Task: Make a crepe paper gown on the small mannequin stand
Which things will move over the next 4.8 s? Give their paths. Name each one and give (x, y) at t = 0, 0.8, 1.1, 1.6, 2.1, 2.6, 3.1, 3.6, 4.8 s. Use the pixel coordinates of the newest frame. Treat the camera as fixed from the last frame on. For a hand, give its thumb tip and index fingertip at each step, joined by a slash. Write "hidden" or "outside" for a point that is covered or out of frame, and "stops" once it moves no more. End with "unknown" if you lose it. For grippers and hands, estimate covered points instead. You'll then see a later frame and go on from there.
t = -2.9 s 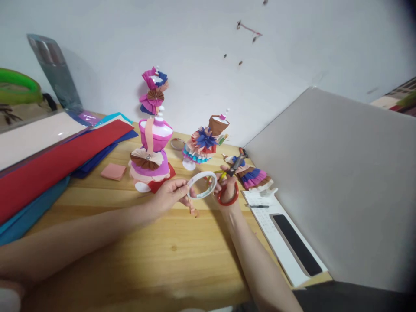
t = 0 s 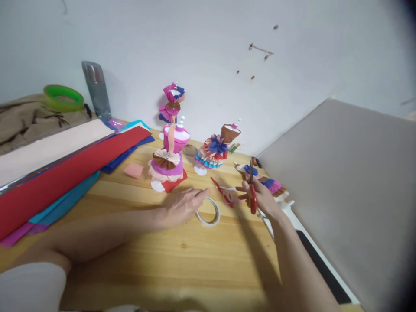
red and yellow scissors: (252, 185) (243, 187) (229, 174) (215, 169) (211, 164) (201, 155) (200, 152) (199, 152) (205, 167)
narrow peach crepe paper strip: (171, 140) (171, 143) (172, 144) (173, 145) (173, 145) (173, 146) (172, 146) (171, 146) (162, 145)
left hand: (199, 203)/(209, 195) (164, 150)/(162, 154) (165, 146)/(162, 152) (166, 146)/(161, 153) (167, 145)/(162, 153) (168, 148)/(163, 156) (170, 144)/(161, 154) (167, 143)/(161, 152) (157, 140)/(149, 146)
right hand: (239, 183)/(241, 182) (231, 198)/(226, 176) (227, 176)/(213, 181) (209, 180)/(198, 174) (207, 177)/(205, 178) (195, 170)/(200, 170) (193, 163)/(200, 168) (190, 162)/(197, 166) (200, 185)/(203, 178)

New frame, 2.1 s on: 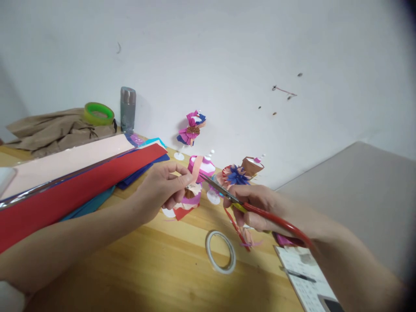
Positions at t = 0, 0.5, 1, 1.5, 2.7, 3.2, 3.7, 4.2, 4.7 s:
red and yellow scissors: (244, 206) (235, 195) (233, 191) (232, 191) (236, 208) (287, 247) (280, 250) (260, 219) (261, 231)
narrow peach crepe paper strip: (196, 172) (196, 173) (195, 173) (194, 173) (186, 173) hidden hidden hidden hidden
left hand: (195, 176)/(188, 183) (194, 178)/(189, 185) (198, 175)/(187, 184) (196, 173)/(188, 182) (189, 172)/(180, 177) (218, 237)/(214, 245) (209, 247)/(218, 257) (215, 242)/(198, 258) (200, 205)/(197, 208)
right hand: (243, 225)/(234, 220) (231, 215)/(229, 209) (229, 207)/(229, 207) (227, 205)/(227, 204) (232, 231)/(231, 219) (269, 253)/(262, 241) (261, 255)/(255, 241) (239, 234)/(233, 209) (241, 238)/(230, 213)

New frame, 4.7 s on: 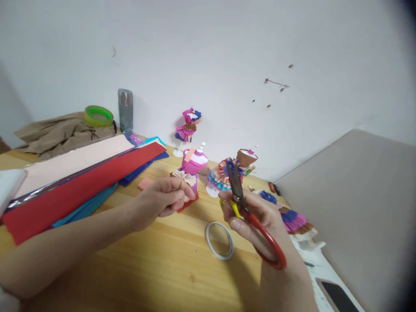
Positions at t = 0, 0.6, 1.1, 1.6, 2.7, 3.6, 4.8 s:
red and yellow scissors: (246, 211) (298, 205) (316, 208) (280, 204) (229, 179) (234, 166) (231, 158)
left hand: (192, 192)/(190, 196) (202, 229)/(209, 231) unknown
right hand: (228, 218)/(220, 199) (274, 209)/(269, 190) (288, 210)/(283, 191) (257, 209)/(255, 191) (214, 193)/(219, 194) (219, 168)/(235, 185) (217, 157)/(225, 178)

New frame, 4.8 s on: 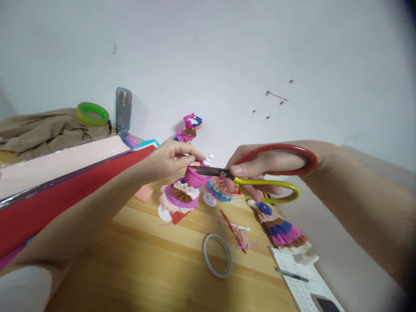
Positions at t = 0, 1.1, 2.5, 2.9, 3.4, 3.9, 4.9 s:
red and yellow scissors: (244, 175) (240, 173) (275, 206) (250, 235) (253, 196) (243, 191) (249, 191)
left hand: (196, 160)/(205, 163) (200, 182)/(217, 149) (188, 173)/(211, 148) (197, 181)/(210, 148) (205, 186)/(210, 159) (206, 187)/(211, 158) (204, 167)/(205, 161)
right hand: (230, 173)/(234, 196) (223, 170)/(230, 192) (281, 216)/(253, 222) (259, 265)/(226, 243) (243, 201)/(228, 205) (235, 195)/(225, 206) (240, 195)/(224, 201)

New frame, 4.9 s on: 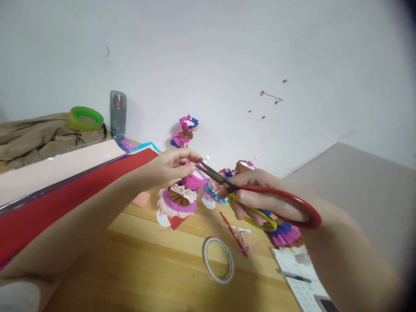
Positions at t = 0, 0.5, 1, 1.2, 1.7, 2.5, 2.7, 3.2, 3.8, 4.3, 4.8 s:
red and yellow scissors: (247, 194) (247, 196) (253, 196) (258, 194) (258, 188) (258, 184) (257, 174) (251, 180) (270, 180) (204, 288) (183, 284)
folded peach crepe paper piece: (141, 199) (141, 199) (141, 199) (141, 199) (141, 199) (141, 199) (141, 199) (141, 199) (141, 199) (141, 199) (140, 223)
left hand: (200, 171)/(201, 164) (199, 172)/(199, 165) (197, 185)/(200, 169) (197, 185)/(201, 164) (196, 186)/(195, 166) (200, 188)/(204, 148) (199, 189)/(205, 150) (201, 194)/(207, 150) (196, 191)/(203, 145) (152, 182)/(158, 182) (139, 201)/(139, 200)
right hand: (238, 199)/(222, 205) (241, 201)/(224, 205) (242, 200)/(231, 209) (252, 196)/(229, 201) (257, 193)/(233, 194) (267, 189)/(238, 195) (262, 178)/(238, 186) (248, 185)/(236, 197) (270, 183)/(257, 196) outside/(197, 307) (176, 293)/(172, 271)

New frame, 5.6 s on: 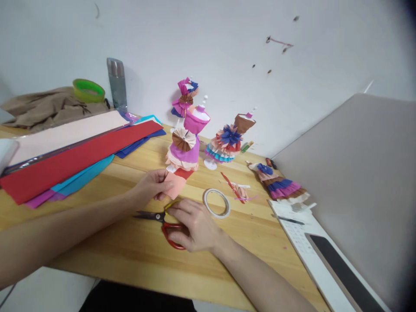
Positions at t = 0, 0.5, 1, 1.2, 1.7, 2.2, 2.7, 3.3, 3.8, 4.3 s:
folded peach crepe paper piece: (174, 185) (179, 191) (180, 186) (182, 186) (177, 192) (175, 190) (175, 194) (172, 197) (172, 197) (170, 199)
left hand: (179, 183)/(170, 185) (184, 195)/(184, 185) (176, 190)/(182, 171) (177, 187)/(182, 173) (177, 188)/(179, 184) (178, 190)/(177, 190) (177, 201)/(175, 197) (180, 192)/(176, 196) (179, 199)/(176, 200) (181, 201)/(178, 200)
right hand: (169, 229)/(168, 216) (180, 188)/(183, 181) (182, 181)/(185, 184) (182, 180)/(185, 185) (189, 180)/(186, 191) (187, 183)/(184, 181) (182, 185)/(186, 190) (179, 187)/(182, 191) (178, 188)/(176, 186) (217, 114)/(216, 110)

